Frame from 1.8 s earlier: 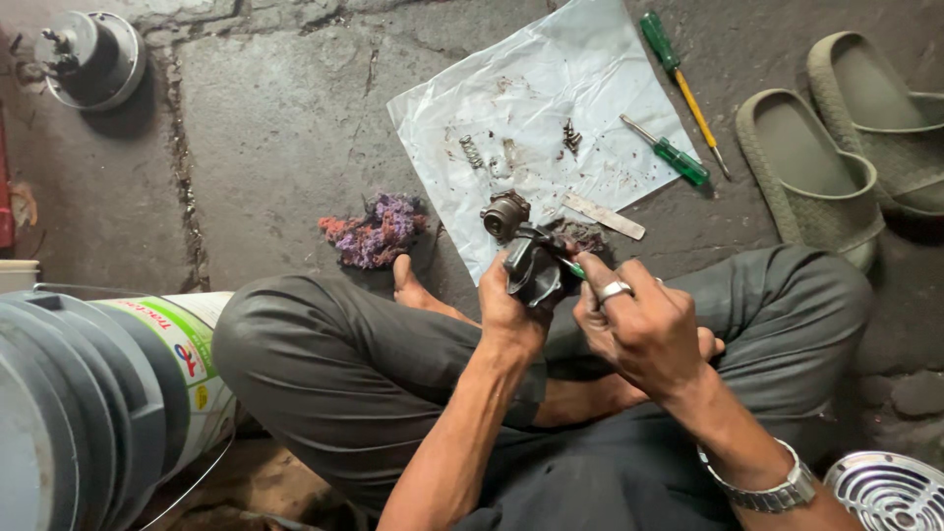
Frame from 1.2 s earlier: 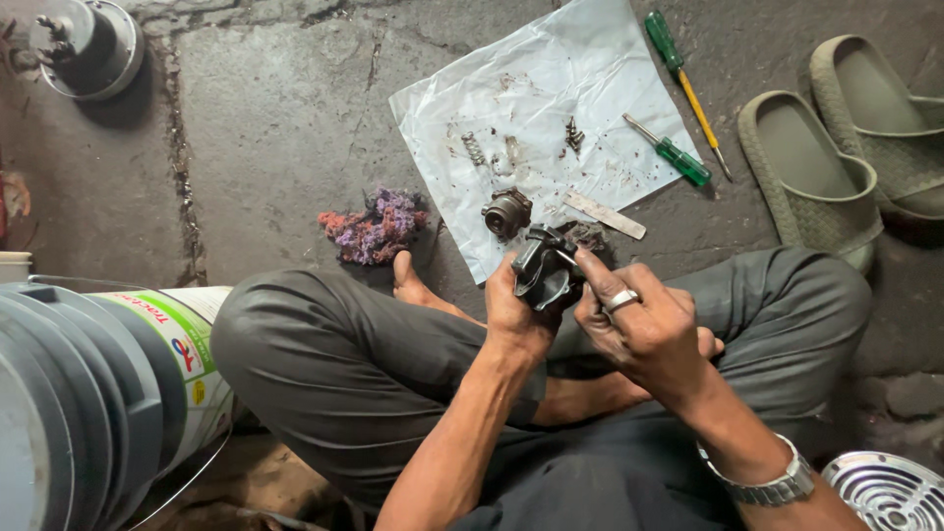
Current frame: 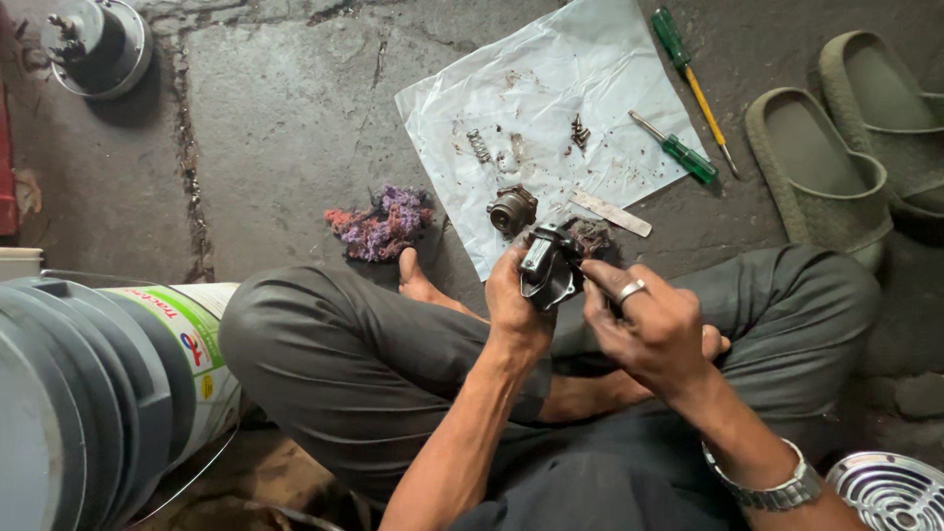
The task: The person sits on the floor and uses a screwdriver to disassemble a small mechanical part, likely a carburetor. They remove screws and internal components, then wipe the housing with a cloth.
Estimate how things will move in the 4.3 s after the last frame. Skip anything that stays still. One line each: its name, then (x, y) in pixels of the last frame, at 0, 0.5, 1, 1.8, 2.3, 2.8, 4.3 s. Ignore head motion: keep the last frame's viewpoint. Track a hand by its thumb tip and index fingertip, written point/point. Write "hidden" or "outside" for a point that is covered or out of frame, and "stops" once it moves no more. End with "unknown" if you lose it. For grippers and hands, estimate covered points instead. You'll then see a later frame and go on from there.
metal pump housing with lever: (547, 268) (539, 268) (535, 265) (536, 253) (559, 241) (542, 244) (462, 251)
small green screwdriver: hidden (613, 287) (614, 295) (634, 305) (621, 292) (618, 274) (665, 202)
left hand: (521, 246)/(549, 234) (516, 248)/(546, 239) (514, 248)/(548, 239) (509, 238)/(549, 228) (516, 230)/(554, 198) (499, 220)/(577, 233) (417, 242)/(462, 209)
right hand: (589, 286)/(587, 260) (583, 284)/(580, 265) (587, 287)/(583, 267) (613, 298)/(609, 278) (609, 290)/(595, 274) (614, 271)/(597, 258) (653, 193)/(652, 188)

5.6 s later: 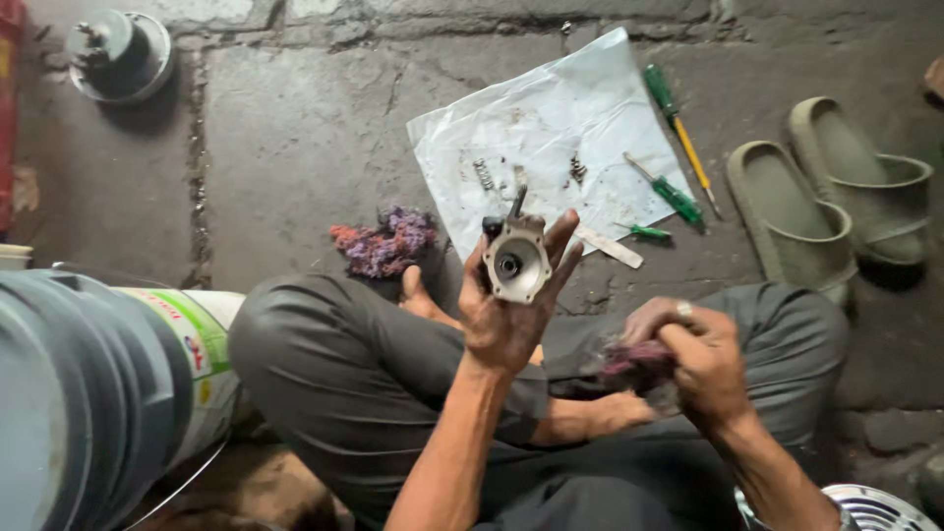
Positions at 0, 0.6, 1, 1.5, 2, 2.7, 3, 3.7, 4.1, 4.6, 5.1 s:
metal pump housing with lever: (516, 261) (529, 269) (527, 274) (534, 251) (527, 252) (558, 287) (526, 285) (540, 320) (540, 349) (532, 313) (535, 323)
maroon and grey rag: (634, 363) (551, 317) (643, 352) (554, 314) (548, 308) (566, 369) (641, 412) (586, 326) (584, 432) (669, 315) (583, 344)
left hand: (478, 235)/(526, 219) (488, 255)/(546, 215) (477, 243)/(539, 207) (504, 255)/(547, 219) (515, 259)/(542, 213) (550, 324)/(559, 232) (473, 292)/(536, 222) (524, 288)/(574, 266) (499, 273)/(555, 255) (466, 283)/(560, 286) (524, 290)/(550, 302)
right hand: (660, 334)/(641, 347) (560, 335)/(543, 306) (664, 339)/(634, 327) (563, 328)/(565, 289) (549, 302)/(557, 284) (586, 340)/(562, 328) (636, 366)/(597, 349) (611, 352)/(590, 309) (580, 449)/(560, 428) (668, 350)/(654, 311) (586, 390)/(571, 347)

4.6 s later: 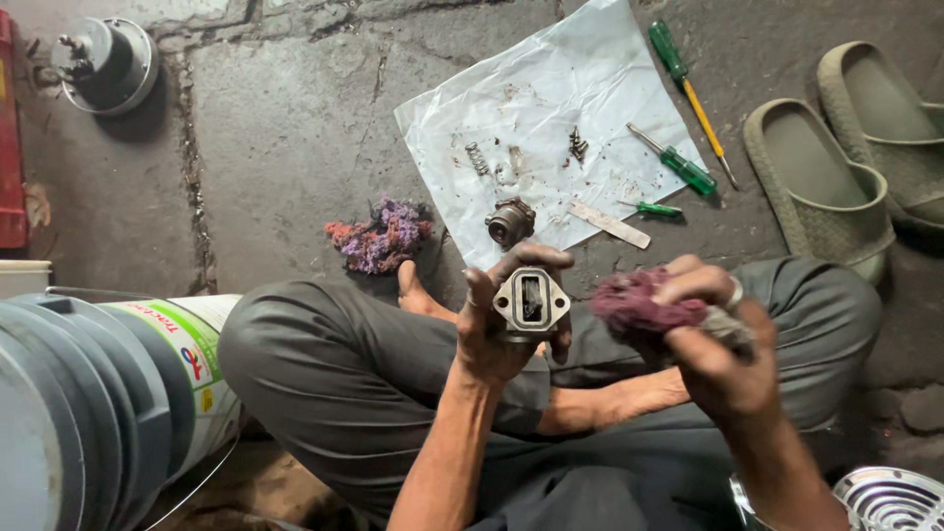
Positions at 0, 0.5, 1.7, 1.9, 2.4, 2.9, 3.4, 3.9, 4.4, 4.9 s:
metal pump housing with lever: (531, 304) (536, 313) (523, 293) (511, 298) (531, 302) (560, 301) (561, 295) (541, 287) (514, 268) (521, 259)
maroon and grey rag: (664, 311) (578, 339) (548, 400) (595, 391) (604, 322) (568, 266) (568, 266) (568, 266) (586, 278) (614, 282)
left hand: (460, 276)/(561, 272) (522, 280)/(552, 289) (484, 261)/(514, 270) (471, 259)/(508, 268) (490, 265)/(525, 275) (552, 286)/(552, 270) (575, 274)/(552, 272) (538, 254)/(529, 262) (464, 240)/(523, 228) (482, 238)/(523, 225)
right hand: (674, 339)/(659, 297) (592, 379)/(574, 336) (590, 419)/(558, 377) (602, 404)/(589, 367) (623, 341)/(602, 293) (627, 278)/(622, 253) (630, 328)/(619, 260) (584, 274)/(581, 246) (602, 284)/(582, 259) (676, 287)/(645, 256)

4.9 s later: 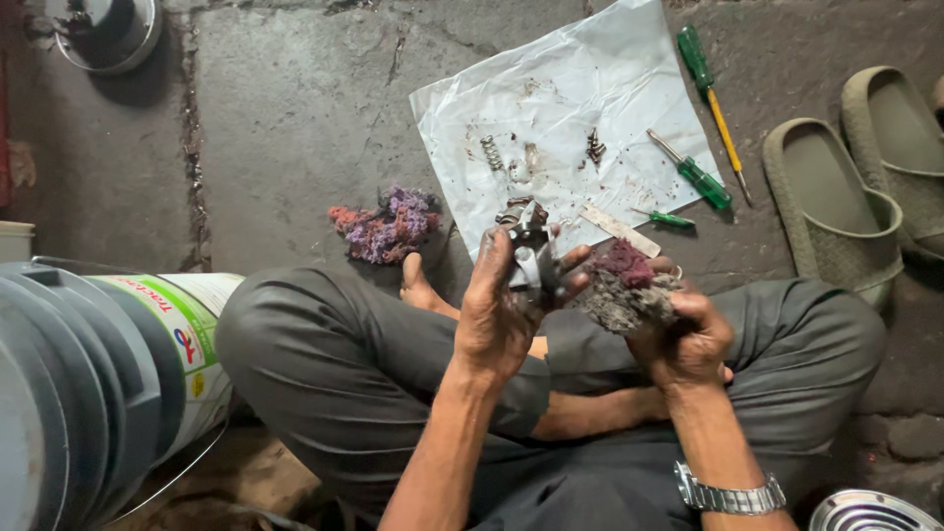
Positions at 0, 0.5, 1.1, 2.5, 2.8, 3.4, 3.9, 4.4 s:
metal pump housing with lever: (529, 260) (537, 259) (531, 275) (509, 289) (514, 297) (514, 315) stops
small green screwdriver: (667, 218) (667, 218) (667, 218) (631, 312) (614, 320) (550, 309) (591, 344) (585, 342)
maroon and grey rag: (624, 291) (636, 296) (584, 310) (603, 298) stops
left hand: (492, 235)/(534, 225) (511, 242)/(523, 233) (470, 241)/(527, 237) (443, 245)/(502, 234) (451, 238)/(534, 206) (464, 249)/(540, 252) (464, 253)/(533, 273) (478, 242)/(538, 268)
right hand: (680, 299)/(651, 265) (697, 280)/(667, 264) (596, 289)/(592, 279) (645, 323)/(627, 290) (622, 330)/(603, 299) (569, 332)/(562, 294) (570, 342)/(571, 303) (573, 342)/(570, 305)

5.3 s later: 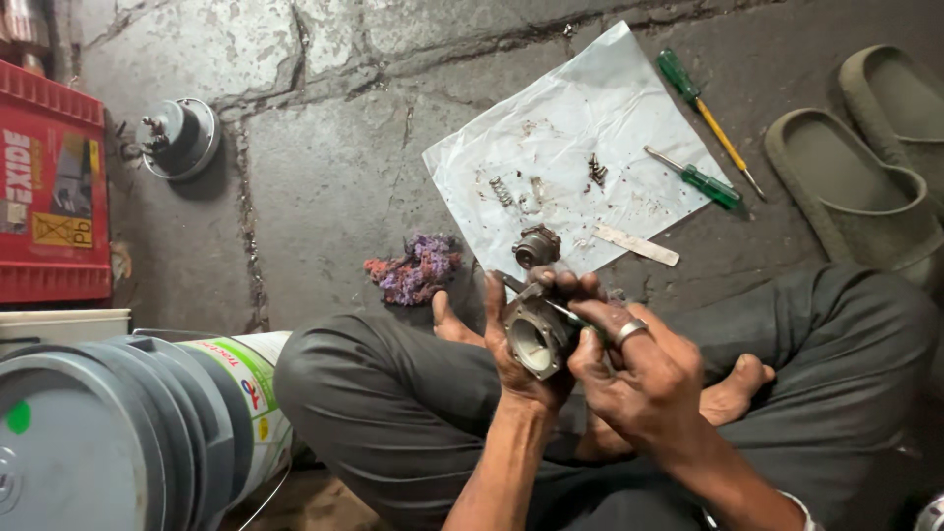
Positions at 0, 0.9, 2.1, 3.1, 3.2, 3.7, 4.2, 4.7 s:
metal pump housing with lever: (537, 332) (535, 327) (523, 336) (525, 337) (526, 338) (515, 344) (506, 362) (513, 360)
small green screwdriver: (578, 320) (563, 306) (539, 321) (539, 320) (536, 319) (536, 330) (535, 346) (545, 336)
left hand: (485, 278)/(543, 286) (491, 277)/(550, 283) (488, 286)/(535, 294) (485, 282)/(538, 290) (486, 285)/(536, 294) (478, 293)/(529, 304) (471, 299)/(521, 328) (469, 296)/(521, 315)
right hand: (583, 332)/(580, 302) (588, 335)/(582, 301) (566, 342)/(556, 311) (567, 344)/(560, 312) (564, 343)/(557, 312) (560, 345)/(547, 314) (566, 366)/(552, 335) (573, 354)/(559, 327)

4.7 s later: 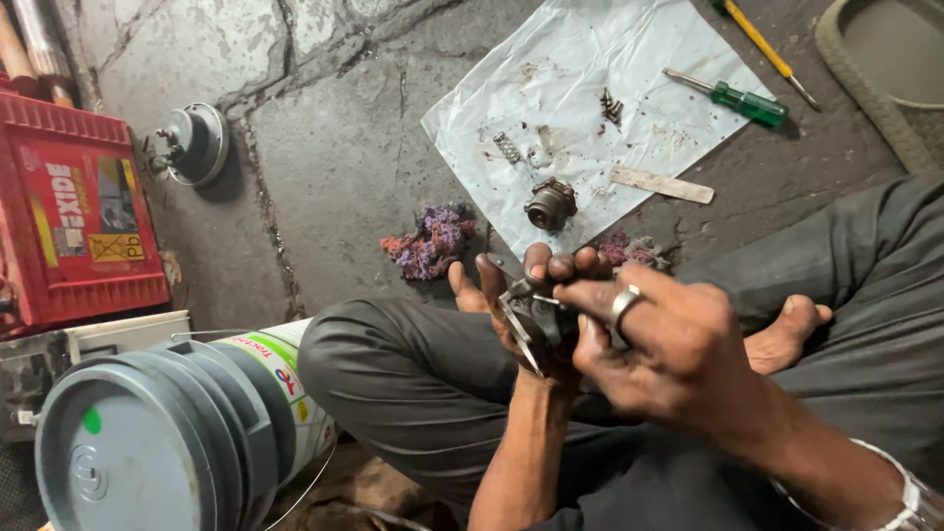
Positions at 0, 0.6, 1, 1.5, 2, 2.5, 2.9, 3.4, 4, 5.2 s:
metal pump housing with lever: (535, 324) (536, 317) (545, 325) (548, 252) (552, 259) (563, 276) (583, 289) (591, 286) (594, 288) (604, 295)
small green screwdriver: (555, 302) (579, 334) (584, 336) (594, 341) (643, 355) (739, 329) (635, 304) (658, 316) hidden (729, 299)
left hand: (484, 264)/(538, 279) (463, 263)/(532, 269) (478, 270)/(555, 276) (479, 248)/(543, 217) (479, 245)/(540, 202) (500, 261)/(532, 190) (525, 250)/(579, 206) (536, 239)/(592, 212) (545, 237)/(599, 235) (538, 283)/(622, 220)
right hand: (587, 318)/(567, 292) (615, 353)/(593, 315) (625, 367)/(605, 325) (621, 373)/(600, 339) (666, 343)/(668, 371) (748, 331)/(722, 299) (644, 312)/(635, 282) (655, 320)/(648, 291) (614, 337)/(601, 295) (701, 297)/(707, 281)

